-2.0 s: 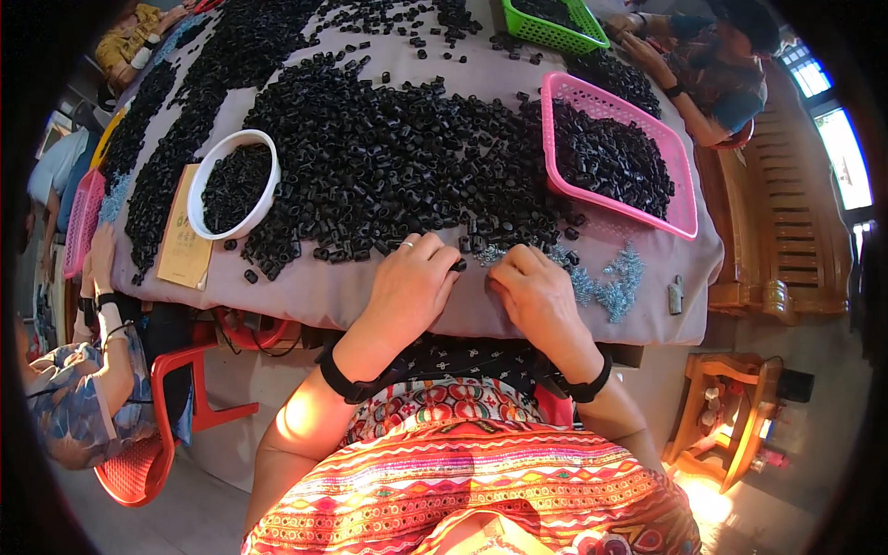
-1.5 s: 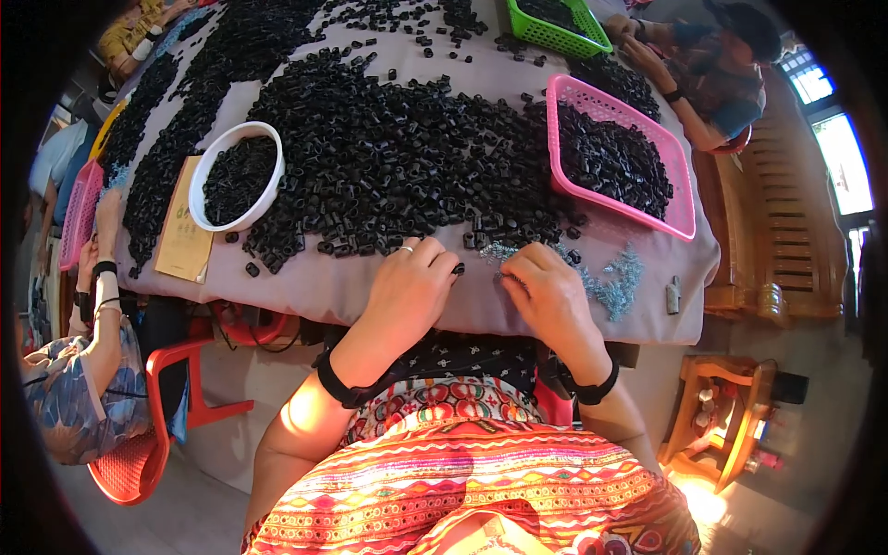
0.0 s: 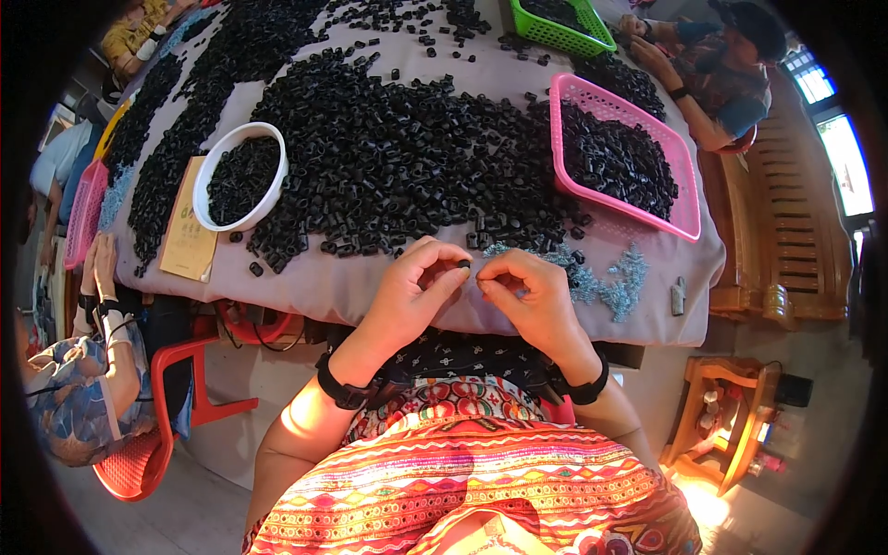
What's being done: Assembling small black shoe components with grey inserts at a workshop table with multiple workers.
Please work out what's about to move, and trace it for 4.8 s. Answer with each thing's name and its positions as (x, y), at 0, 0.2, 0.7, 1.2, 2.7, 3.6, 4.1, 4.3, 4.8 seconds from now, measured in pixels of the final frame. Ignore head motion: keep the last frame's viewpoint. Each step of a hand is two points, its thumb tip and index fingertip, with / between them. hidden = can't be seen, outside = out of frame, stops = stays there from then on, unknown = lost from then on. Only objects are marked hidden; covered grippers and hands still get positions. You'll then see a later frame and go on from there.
small black plastic component: (462, 264) (469, 267) (467, 278) (458, 270) (467, 271) (473, 277) (477, 285) (473, 281) (474, 260)
left hand: (461, 272)/(466, 255) (463, 274)/(472, 259) (462, 282)/(468, 270) (459, 277)/(462, 269) (464, 276)/(467, 269) (469, 288)/(468, 280) (468, 294)/(476, 281) (467, 291)/(472, 278) (469, 271)/(472, 268)
right hand: (486, 284)/(485, 276) (485, 282)/(484, 274) (486, 281)/(483, 272) (480, 275)/(476, 265) (476, 260)/(473, 253) (489, 275)/(473, 248) (492, 289)/(463, 252) (490, 285)/(456, 250) (473, 288)/(471, 244)

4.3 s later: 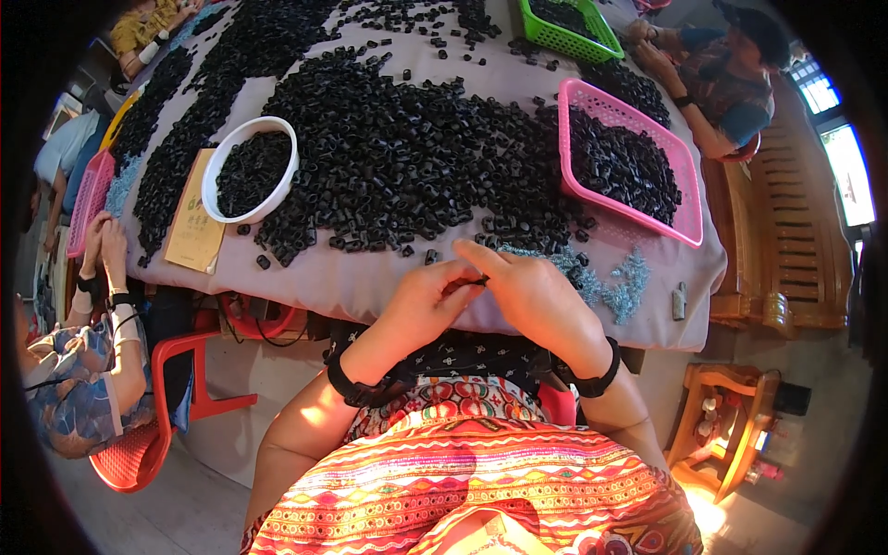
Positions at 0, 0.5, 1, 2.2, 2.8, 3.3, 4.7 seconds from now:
small black plastic component: (480, 280) (481, 260) hidden hidden hidden hidden hidden
left hand: (473, 291)/(478, 278) (476, 271)/(479, 268) (475, 263)/(476, 278) (461, 274)/(465, 239) (464, 281)/(467, 264) (459, 282)/(460, 266) (459, 283)/(462, 272)
right hand: (497, 285)/(464, 249) (480, 288)/(479, 243) (470, 277)/(485, 264) (513, 271)/(511, 260) (518, 273)/(513, 260) (505, 262)/(510, 256) (476, 313)/(462, 263)

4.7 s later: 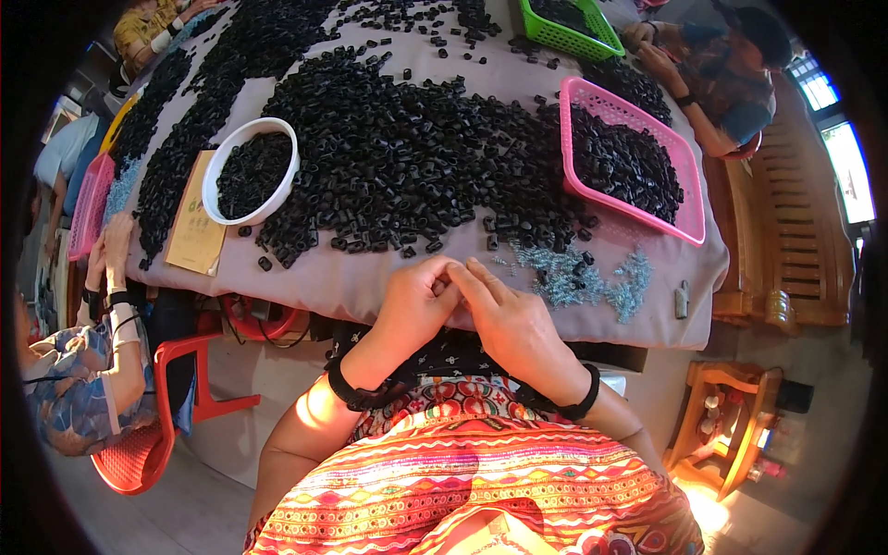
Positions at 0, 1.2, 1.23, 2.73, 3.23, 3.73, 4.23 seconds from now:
small black plastic cap: hidden hidden hidden hidden (463, 222) (464, 239) (470, 266)
right hand: (478, 313)/(462, 263) (489, 275)/(477, 241) (498, 257)/(488, 231) (474, 221)/(470, 217) (469, 227)/(466, 216) (471, 244)/(467, 233) (475, 274)/(468, 259)

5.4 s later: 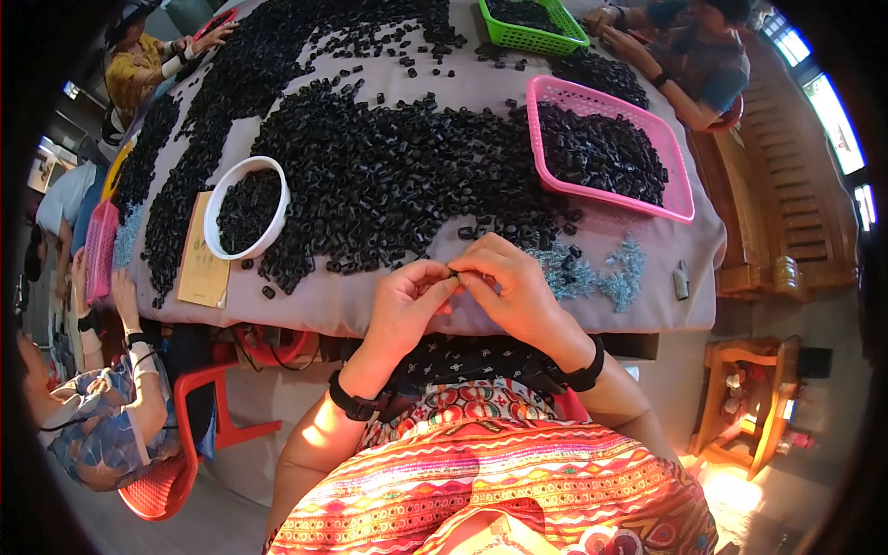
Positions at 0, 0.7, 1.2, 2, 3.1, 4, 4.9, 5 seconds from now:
left hand: (450, 281)/(454, 276) (441, 272)/(446, 271) (440, 268)/(443, 274) (411, 376)/(437, 338) (327, 404)/(350, 381) (370, 521)/(391, 517) (412, 280)/(414, 257) (415, 279)/(418, 259)
right hand: (464, 277)/(457, 264) (442, 291)/(457, 271) (444, 284)/(464, 264) (568, 142)/(571, 117) (562, 169)/(568, 164) (585, 147)/(590, 149) (546, 223)/(551, 216) (521, 283)/(527, 275)

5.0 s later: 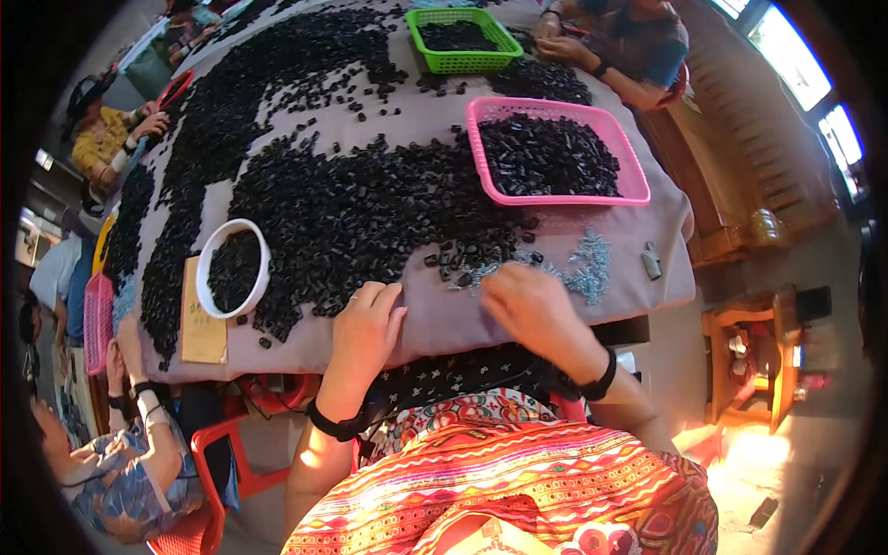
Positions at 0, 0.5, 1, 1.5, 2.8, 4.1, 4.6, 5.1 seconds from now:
pile of small blue-grey inserts: (577, 272) (577, 272) (565, 272) (533, 263) stops
right hand: (492, 296)/(496, 287) (511, 303)/(513, 287) (585, 301)/(594, 273) (585, 254)/(592, 234) (582, 287)/(589, 260) (490, 316)/(487, 298) (463, 292)/(461, 284) (472, 289)/(473, 280)

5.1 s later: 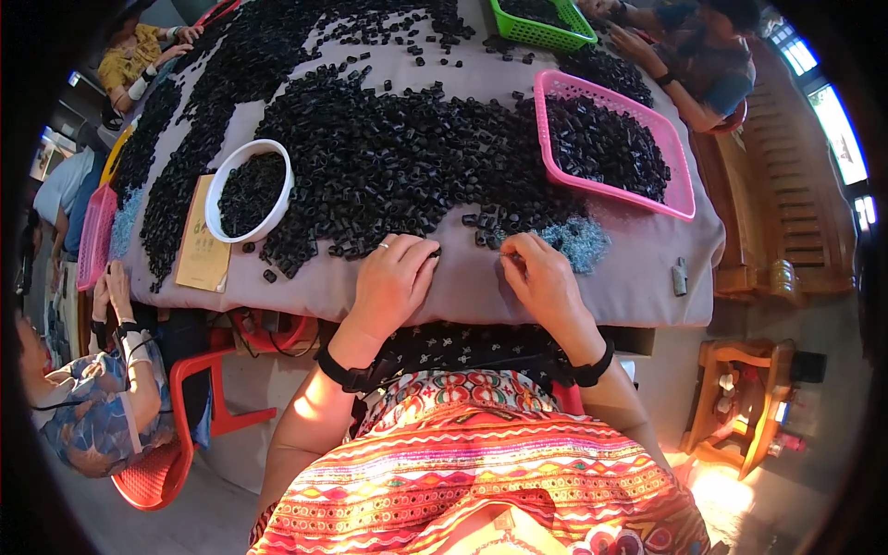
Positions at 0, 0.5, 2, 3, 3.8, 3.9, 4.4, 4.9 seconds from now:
small black plastic component: (436, 253) (431, 260) (459, 275) (462, 282) (432, 284) (428, 284) (409, 286) (410, 278)
left hand: (431, 261)/(434, 247) (431, 266)/(435, 251) (460, 284)/(458, 268) (462, 290)/(461, 274) (455, 315)/(459, 304) (447, 314)/(450, 302) (412, 297)/(411, 281) (408, 288)/(409, 274)
right hand: (506, 261)/(508, 252) (513, 260)/(505, 250) (497, 263)/(502, 255) (476, 280)/(470, 267) (458, 315)/(450, 286) (449, 314)/(440, 284) (426, 262)/(425, 247) (420, 259)/(418, 251)

